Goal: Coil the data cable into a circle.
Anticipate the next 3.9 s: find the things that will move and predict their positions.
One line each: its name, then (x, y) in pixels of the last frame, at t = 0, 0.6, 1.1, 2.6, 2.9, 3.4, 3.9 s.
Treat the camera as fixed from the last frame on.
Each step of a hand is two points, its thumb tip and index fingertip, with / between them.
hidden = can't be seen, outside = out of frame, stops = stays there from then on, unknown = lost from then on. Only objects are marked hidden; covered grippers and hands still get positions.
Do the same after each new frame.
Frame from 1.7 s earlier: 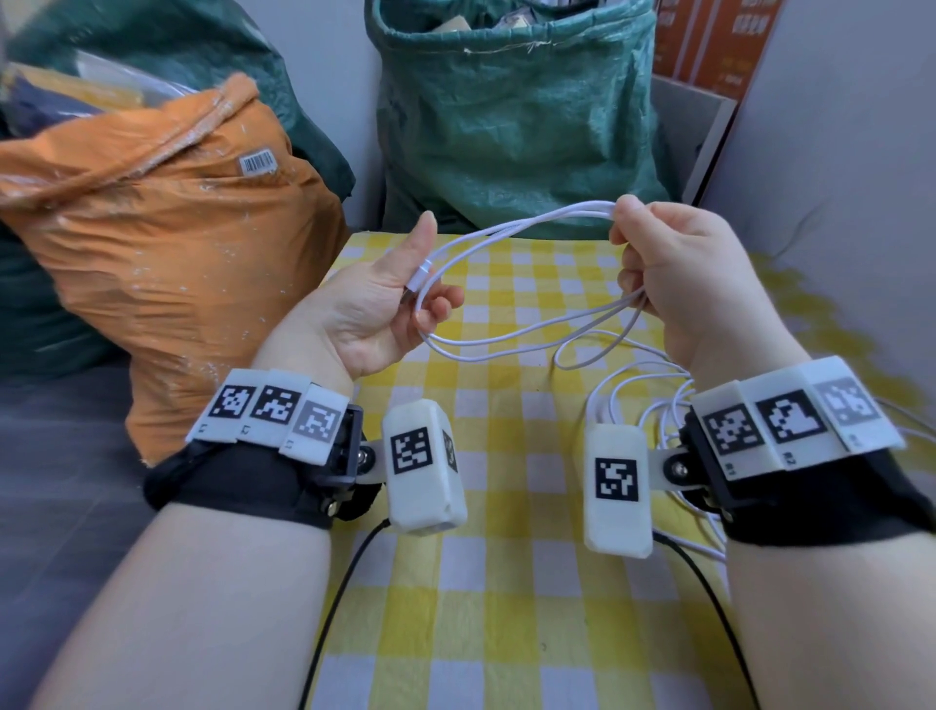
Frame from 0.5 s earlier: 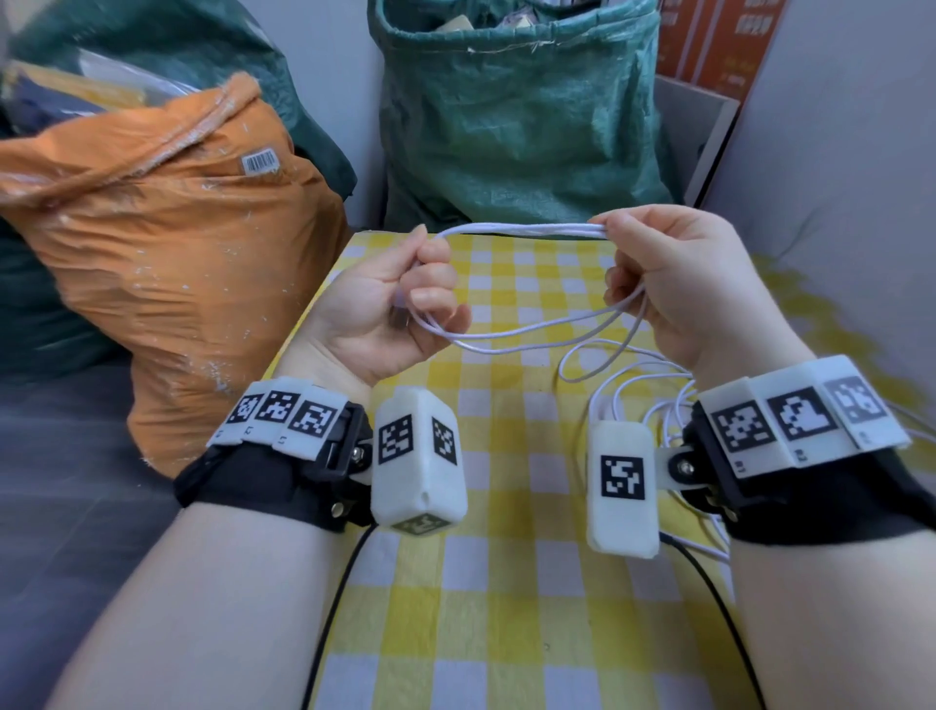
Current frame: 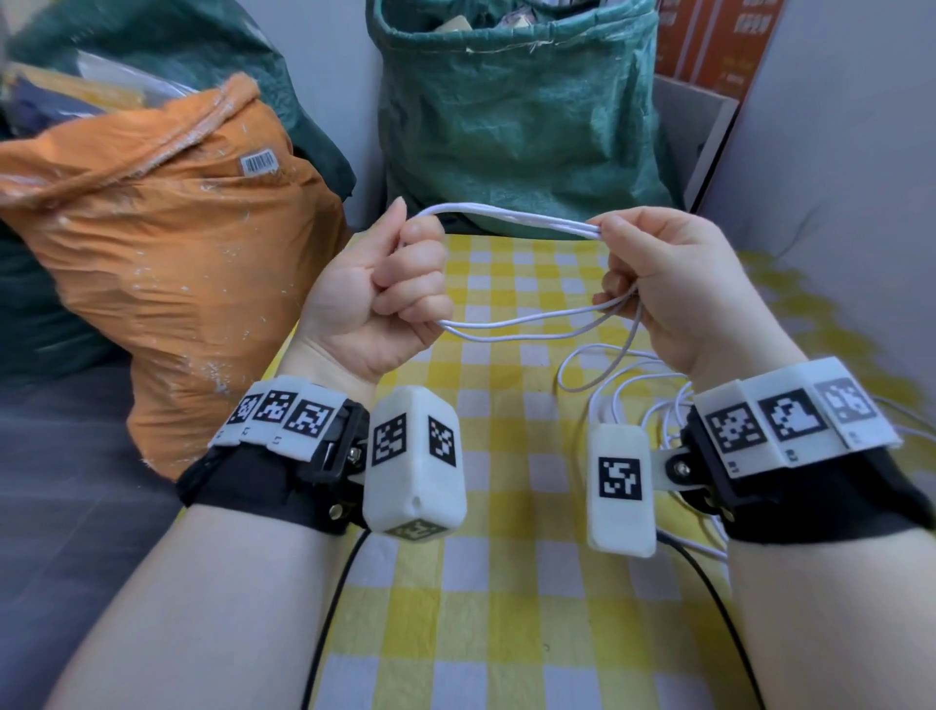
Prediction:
white data cable: (519, 274) (386, 235) (416, 260) (493, 283) (494, 287) (491, 279) (383, 243)
left hand: (425, 209)/(437, 239) (251, 232)/(233, 253) (363, 156)/(380, 187) (428, 208)/(421, 248) (410, 209)/(400, 247) (402, 217)/(392, 243) (287, 234)/(263, 253)
right hand: (598, 222)/(586, 232) (654, 232)/(658, 248) (528, 306)/(541, 295) (553, 299)/(542, 293) (573, 304)/(574, 314) (574, 286)/(568, 304) (636, 241)/(642, 253)

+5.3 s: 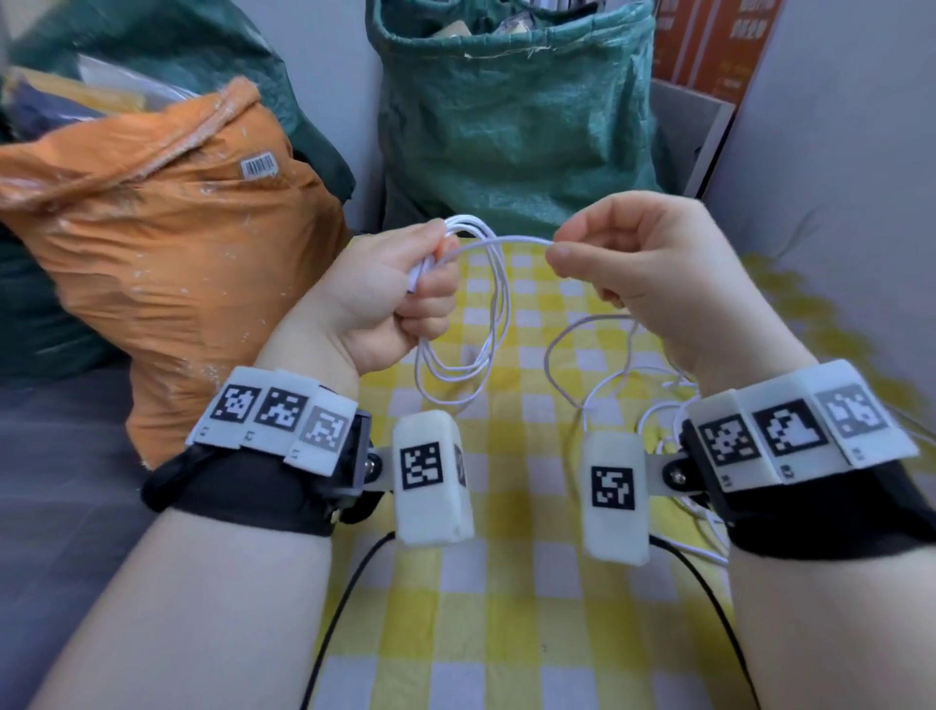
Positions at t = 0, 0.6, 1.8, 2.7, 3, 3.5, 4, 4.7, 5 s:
white data cable: (468, 307) (489, 326) (418, 273) (422, 264) (436, 275) (472, 306) (485, 308) (492, 300) (495, 289)
left hand: (441, 223)/(439, 256) (460, 242)/(476, 262) (332, 229)/(325, 252) (338, 205)/(337, 228) (378, 201)/(381, 218) (437, 231)/(447, 254) (461, 243)/(457, 263) (439, 216)/(441, 258) (446, 210)/(429, 253)
right hand: (546, 250)/(563, 245) (533, 322)/(523, 306) (624, 259)/(629, 259) (593, 256)/(577, 237) (543, 325)/(519, 321) (522, 277)/(504, 278) (523, 286)/(521, 267) (576, 288)/(561, 279) (600, 273)/(579, 262)

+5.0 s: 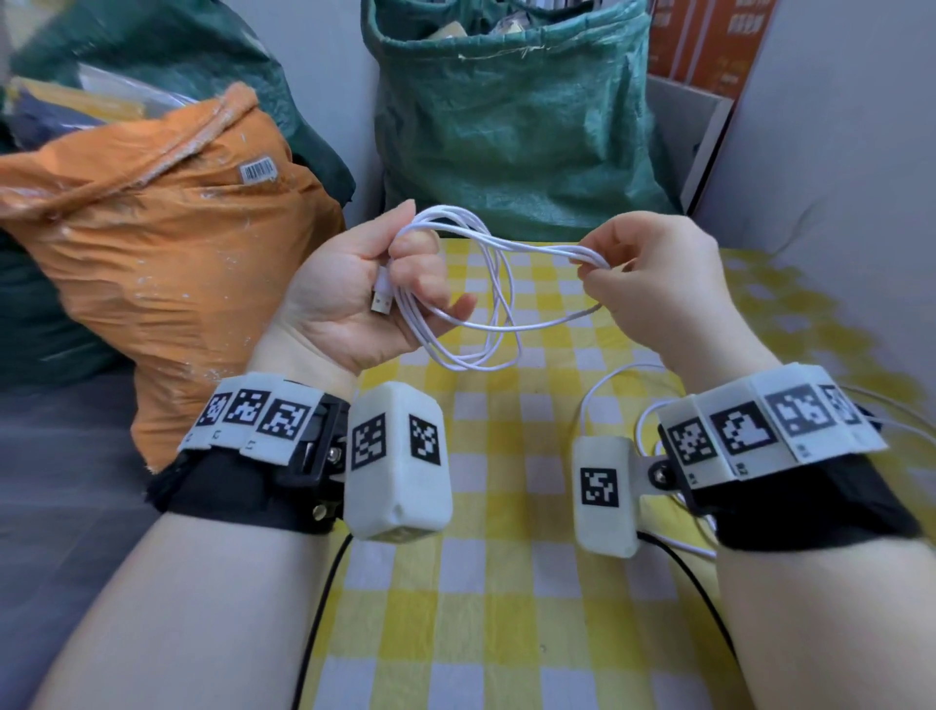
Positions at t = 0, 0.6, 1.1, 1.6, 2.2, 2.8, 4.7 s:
white data cable: (490, 290) (466, 278) (494, 291) (520, 284) (526, 298) (534, 292) (376, 268)
left hand: (439, 212)/(422, 255) (395, 186)/(392, 226) (438, 216)/(412, 250) (434, 233)/(447, 262) (453, 256)/(488, 284) (435, 255)/(471, 266) (259, 180)/(275, 194)
right hand: (595, 272)/(574, 261) (559, 323)/(535, 282) (527, 285)/(529, 302) (597, 205)/(599, 241) (599, 214)/(608, 250) (621, 207)/(626, 250) (583, 263)/(573, 270)

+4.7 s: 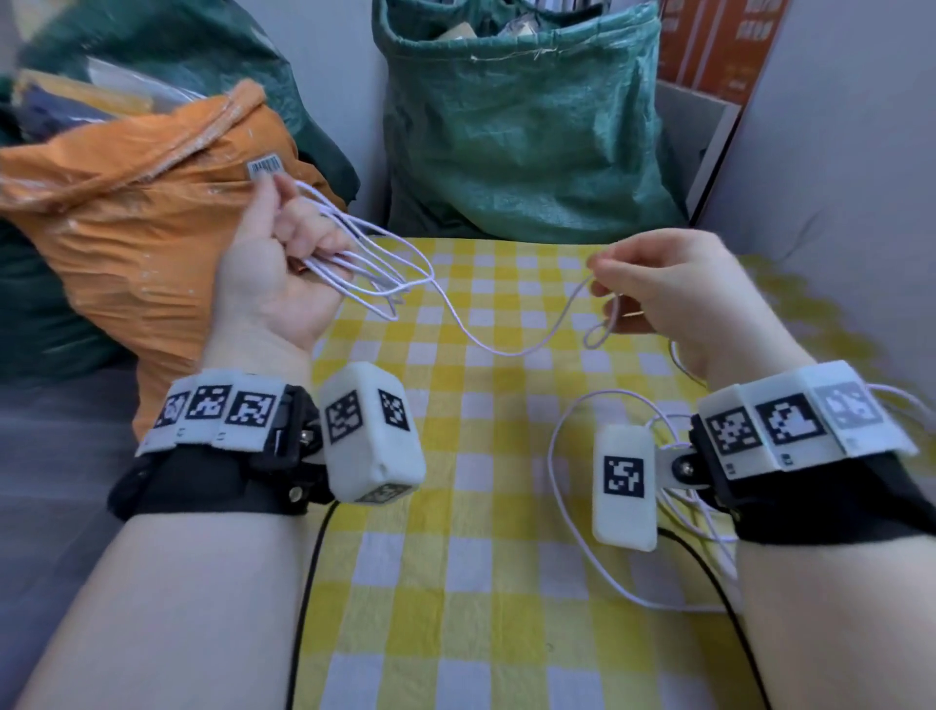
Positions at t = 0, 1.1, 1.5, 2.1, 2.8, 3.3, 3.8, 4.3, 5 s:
white data cable: (388, 266) (502, 313) (498, 322) (498, 316) (525, 316) (535, 304) (481, 450) (484, 594) (471, 700)
left hand: (273, 176)/(290, 191) (509, 260)/(518, 295) (483, 262)/(490, 296) (476, 227)/(476, 270) (473, 227)/(474, 257) (498, 203)/(509, 257) (351, 313)/(337, 412) (350, 485)/(350, 546) (351, 524)/(329, 651)
right hand: (593, 266)/(584, 273) (593, 205)/(599, 187) (665, 203)/(669, 175) (524, 257)/(514, 285) (580, 341)/(581, 323) (618, 287)/(660, 308) (535, 418)/(578, 479) (579, 536)/(558, 595) (592, 538)/outside

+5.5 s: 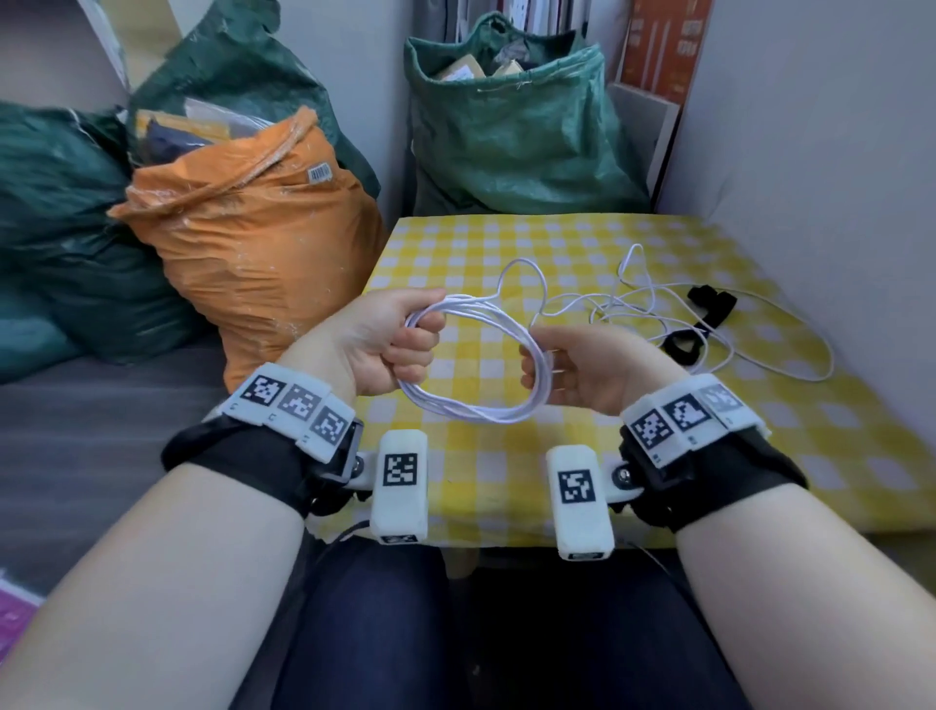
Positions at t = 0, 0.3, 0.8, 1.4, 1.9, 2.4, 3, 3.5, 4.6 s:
white data cable: (474, 357) (471, 366) (473, 297) (502, 302) (491, 266) (478, 230) (475, 213) (476, 216) (494, 267)
left hand: (444, 289)/(426, 321) (472, 282)/(444, 314) (389, 229)/(391, 277) (450, 250)/(471, 282) (449, 163)/(438, 210) (387, 168)/(396, 201) (383, 165)/(397, 197) (383, 169)/(402, 199) (441, 196)/(457, 241)
right hand: (529, 328)/(533, 348) (455, 325)/(456, 283) (514, 256)/(528, 286) (522, 219)/(542, 246) (503, 205)/(533, 233) (505, 235)/(514, 258) (493, 227)/(497, 313) (519, 211)/(480, 311) (509, 238)/(513, 245)

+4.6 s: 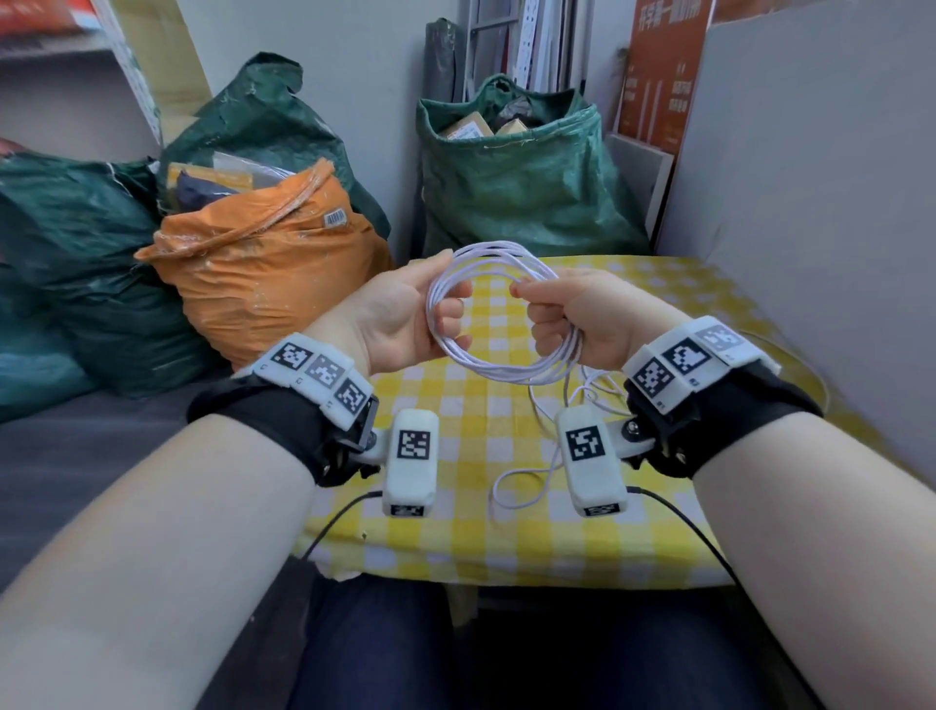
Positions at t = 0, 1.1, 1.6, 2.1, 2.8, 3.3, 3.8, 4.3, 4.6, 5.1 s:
white data cable: (500, 313) (502, 328) (516, 337) (483, 289) (387, 188) (423, 176) (480, 196) (490, 210) stops
left hand: (451, 250)/(466, 291) (488, 254)/(461, 290) (501, 259)/(514, 291) (497, 204)/(480, 242) (331, 139)/(315, 147) (391, 85)/(386, 112) (483, 82)/(458, 124) (484, 109)/(471, 149) (484, 107)/(471, 146) (477, 102)/(469, 144)
right hand: (514, 287)/(518, 294) (512, 285)/(524, 303) (531, 301)/(536, 289) (504, 258)/(505, 279) (627, 219)/(628, 237) (634, 179)/(633, 215) (497, 198)/(521, 227) (502, 207)/(517, 268) (509, 178)/(489, 294) (516, 177)/(495, 252)

